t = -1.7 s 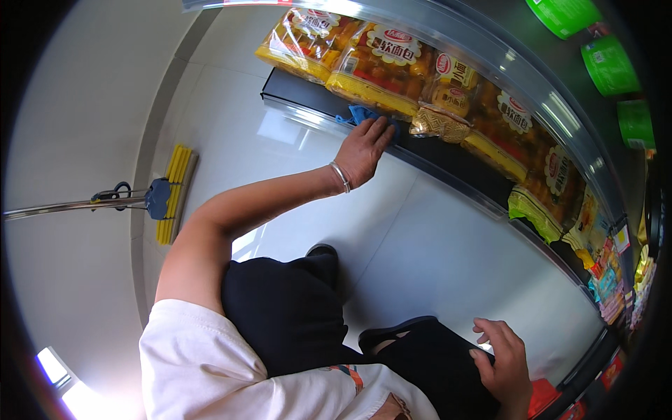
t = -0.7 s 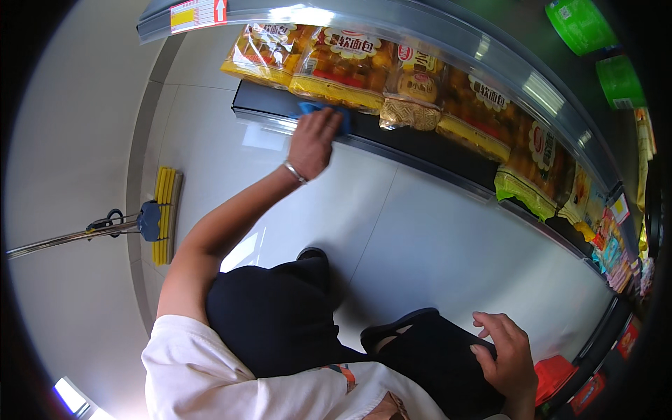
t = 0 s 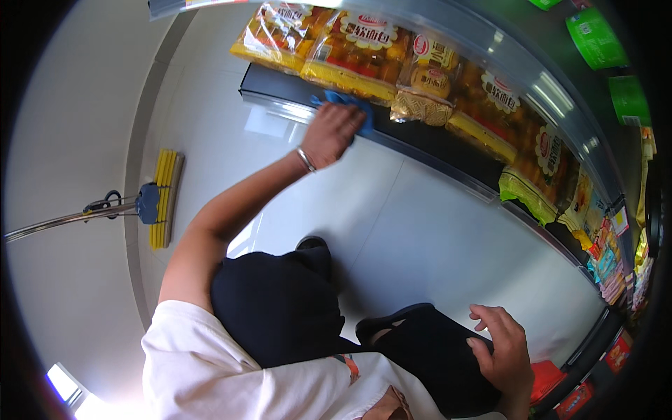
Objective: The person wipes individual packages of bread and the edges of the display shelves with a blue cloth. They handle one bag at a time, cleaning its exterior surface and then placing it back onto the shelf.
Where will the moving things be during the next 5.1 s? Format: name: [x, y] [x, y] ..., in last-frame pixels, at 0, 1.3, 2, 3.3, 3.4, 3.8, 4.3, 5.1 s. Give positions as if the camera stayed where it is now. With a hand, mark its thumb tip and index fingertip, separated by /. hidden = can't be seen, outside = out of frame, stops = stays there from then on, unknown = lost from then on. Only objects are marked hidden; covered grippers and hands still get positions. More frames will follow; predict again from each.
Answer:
blue cleaning cloth: [345, 107] [346, 109] [292, 95] [471, 205] [472, 198] [402, 178] [417, 244] [447, 309]
left hand: [345, 131]/[359, 111] [346, 131]/[363, 113] [299, 109]/[308, 94] [362, 277]/[379, 271] [344, 283]/[358, 282] [349, 267]/[359, 266] [351, 244]/[359, 242] [347, 277]/[348, 273]
right hand: [473, 342]/[474, 312] [449, 339]/[454, 308] [458, 357]/[465, 326] [475, 200]/[492, 199] [475, 195]/[490, 198] [402, 178]/[417, 169] [419, 246]/[416, 228] [456, 311]/[441, 286]

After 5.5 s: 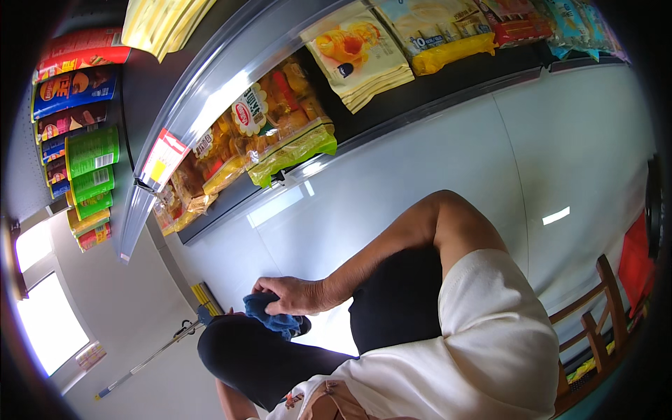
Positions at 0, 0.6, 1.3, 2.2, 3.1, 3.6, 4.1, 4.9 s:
blue cleaning cloth: [269, 314] [280, 270] [327, 252] [295, 179] [392, 129] [463, 94] [527, 62] [495, 62]
left hand: [281, 313]/[289, 310] [226, 297]/[250, 299] [328, 369]/[339, 352] [322, 361]/[333, 345] [325, 353]/[350, 339] [326, 348]/[353, 333] [318, 345]/[346, 328] [320, 346]/[346, 331]
right hand: [266, 313]/[259, 298] [276, 271]/[268, 251] [319, 254]/[329, 237] [304, 186]/[292, 185] [405, 136]/[398, 125] [456, 105]/[476, 86] [519, 75]/[534, 58] [489, 74]/[489, 59]

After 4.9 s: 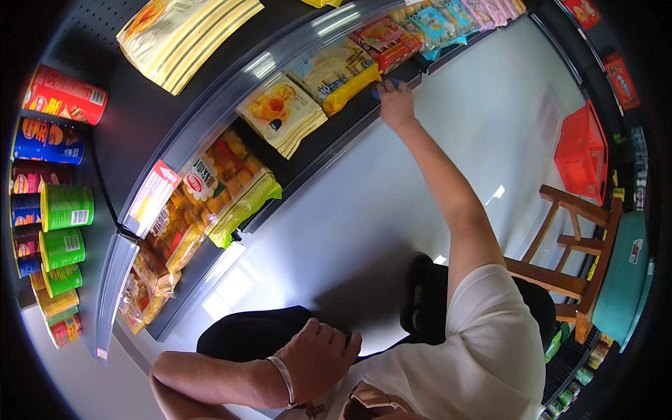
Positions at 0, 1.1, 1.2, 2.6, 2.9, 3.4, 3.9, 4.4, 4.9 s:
blue cleaning cloth: [386, 88] [303, 160] [304, 160] [372, 239] [343, 226] [341, 233] [376, 250] [351, 280] [334, 276]
left hand: [336, 363]/[353, 337] [343, 372]/[358, 342] [345, 374]/[359, 344] [346, 404]/[356, 391] [344, 398]/[354, 381] [344, 400]/[354, 384] outside/[352, 404] [344, 404]/[359, 380] [361, 372]/[379, 343]
right hand: [384, 99]/[381, 87] [308, 175]/[297, 161] [310, 175]/[297, 161] [374, 239]/[370, 230] [346, 226]/[344, 222] [343, 233]/[342, 230] [368, 252]/[366, 243] [353, 278]/[347, 273] [335, 276]/[329, 275]

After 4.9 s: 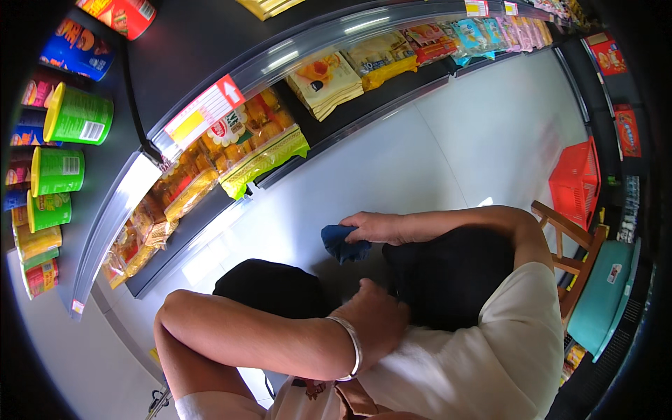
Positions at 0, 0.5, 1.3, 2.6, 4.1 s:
left hand: [377, 336]/[394, 308] [375, 295]/[378, 275] [381, 293]/[391, 262] [379, 298]/[392, 269] [379, 297]/[394, 268]

